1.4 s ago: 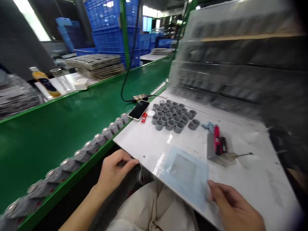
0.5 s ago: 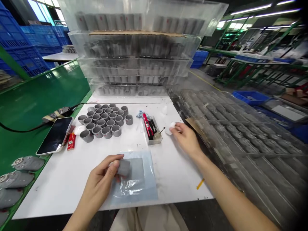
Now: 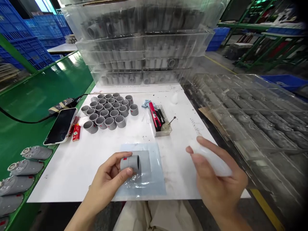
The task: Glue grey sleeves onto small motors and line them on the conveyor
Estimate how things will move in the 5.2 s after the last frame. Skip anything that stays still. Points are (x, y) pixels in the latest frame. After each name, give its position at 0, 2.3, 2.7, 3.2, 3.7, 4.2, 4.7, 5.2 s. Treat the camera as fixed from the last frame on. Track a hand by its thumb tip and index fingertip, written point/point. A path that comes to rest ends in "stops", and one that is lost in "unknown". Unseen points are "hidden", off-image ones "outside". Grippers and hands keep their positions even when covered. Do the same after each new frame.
white glue bottle: (212, 161) hidden (173, 135) (163, 141) (163, 142) (161, 143) (158, 143) (165, 143)
right hand: (189, 151)/(199, 138) (196, 159)/(173, 156) (168, 163)/(159, 157) (165, 160)/(156, 155) (168, 159)/(158, 155) (164, 155)/(156, 155) (165, 153)/(156, 161) (171, 149)/(159, 151)

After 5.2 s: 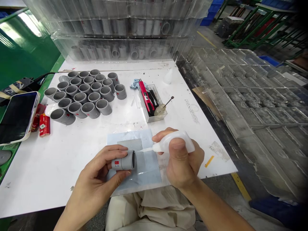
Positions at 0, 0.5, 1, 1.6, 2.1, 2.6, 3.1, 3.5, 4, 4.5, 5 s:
white glue bottle: (175, 142) (169, 140) (166, 141) (173, 140) (168, 143) (160, 146) (160, 144) (162, 142) (171, 143) (175, 143) (168, 139)
left hand: (127, 167)/(127, 155) (126, 167)/(127, 157) (126, 168)/(127, 158) (126, 167)/(124, 152) (121, 167)/(113, 171) (118, 168)/(114, 174) (118, 169)/(113, 174) (118, 169)/(114, 174) (121, 169)/(116, 173) (121, 163)/(122, 148) (122, 164)/(122, 147)
right hand: (172, 139)/(155, 141) (164, 134)/(151, 144) (160, 133)/(150, 148) (174, 133)/(155, 143) (164, 134)/(151, 149) (152, 139)/(143, 157) (153, 137)/(144, 153) (155, 135)/(145, 149) (167, 139)/(152, 148) (172, 137)/(155, 145) (165, 133)/(151, 143)

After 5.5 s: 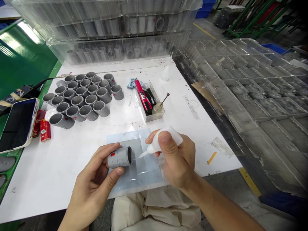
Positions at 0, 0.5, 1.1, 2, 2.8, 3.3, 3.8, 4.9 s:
grey sleeve with red mark: (120, 158) (120, 160) (121, 160) (110, 162) (108, 159) (113, 156) (117, 152) (119, 158)
white glue bottle: (166, 140) (171, 139) (165, 137) (187, 138) (184, 102) (177, 101) stops
left hand: (120, 164)/(119, 146) (122, 167)/(116, 161) (122, 166)/(119, 157) (94, 152)/(115, 153) (95, 154)/(113, 161) unknown
right hand: (161, 133)/(149, 146) (168, 130)/(152, 143) (158, 130)/(148, 142) (196, 131)/(164, 138) (183, 101)/(183, 97) (230, 86)/(231, 82) (252, 70)/(250, 77) (174, 142)/(173, 137)

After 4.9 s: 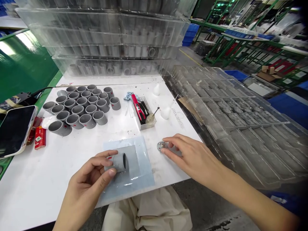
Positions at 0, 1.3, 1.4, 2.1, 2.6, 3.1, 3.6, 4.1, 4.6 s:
grey sleeve with red mark: (116, 163) (119, 165) (119, 165) (118, 166) (117, 163) (126, 162) (126, 160) (128, 160) (130, 164)
small motor with grey cap: (164, 147) (134, 163) (133, 163) (132, 166) (128, 159) (128, 161) (126, 161) (127, 160) (129, 162)
thin metal applicator rod: (156, 111) (156, 111) (156, 111) (156, 111) (156, 111) (156, 111) (155, 111) (149, 128) (139, 155)
left hand: (114, 169)/(109, 163) (122, 170)/(115, 158) (122, 170)/(115, 158) (122, 171)/(115, 159) (118, 168)/(113, 153) (128, 167)/(127, 150) (128, 164)/(124, 151) (130, 166)/(127, 150) (129, 168)/(129, 152)
right hand: (164, 148)/(163, 143) (140, 167)/(136, 160) (140, 168)/(135, 160) (138, 170)/(132, 162) (133, 180)/(128, 159) (149, 155)/(145, 148) (153, 113)/(156, 111) unknown

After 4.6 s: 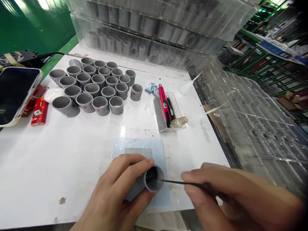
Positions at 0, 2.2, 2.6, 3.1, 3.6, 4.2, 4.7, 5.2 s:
grey sleeve with red mark: (152, 178) (146, 164) (146, 163) (148, 164) (148, 165) (132, 181) outside outside
small motor with grey cap: (151, 175) (146, 166) (147, 165) (147, 166) (147, 167) (146, 175) (170, 226) outside
thin metal applicator rod: (185, 184) (227, 161) (179, 159) (172, 159) (246, 119) (199, 115) stops
left hand: (148, 182)/(154, 163) (141, 173)/(144, 153) (141, 172)/(146, 152) (144, 173)/(150, 153) (144, 173)/(145, 155) (130, 187)/(134, 150) unknown
right hand: (181, 179)/(183, 180) (230, 158)/(228, 153) (180, 160)/(177, 161) (171, 162)/(170, 162) (256, 118)/(252, 116) (204, 147)/(198, 143) (182, 220)/(153, 204) outside

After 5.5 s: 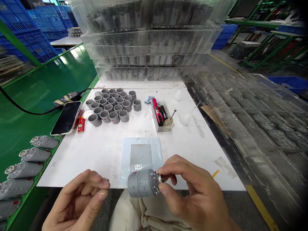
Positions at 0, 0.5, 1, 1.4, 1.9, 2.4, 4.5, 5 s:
grey sleeve with red mark: (140, 184) (142, 181) (143, 178) (139, 164) (137, 161) (137, 162) hidden hidden
small motor with grey cap: (156, 181) (157, 179) (157, 175) (153, 161) (149, 159) (149, 160) hidden hidden
thin metal applicator rod: (173, 115) (173, 115) (173, 115) (173, 115) (183, 111) (164, 143) hidden hidden
left hand: (100, 185)/(87, 173) (105, 181)/(97, 169) (115, 181)/(109, 165) (139, 170)/(135, 157) (135, 167)/(134, 154) (135, 166)/(134, 155) unknown
right hand: (162, 181)/(159, 177) (162, 177)/(160, 175) (163, 173)/(160, 170) (169, 149)/(165, 144) (190, 107)/(190, 110) (168, 135)/(165, 140) unknown

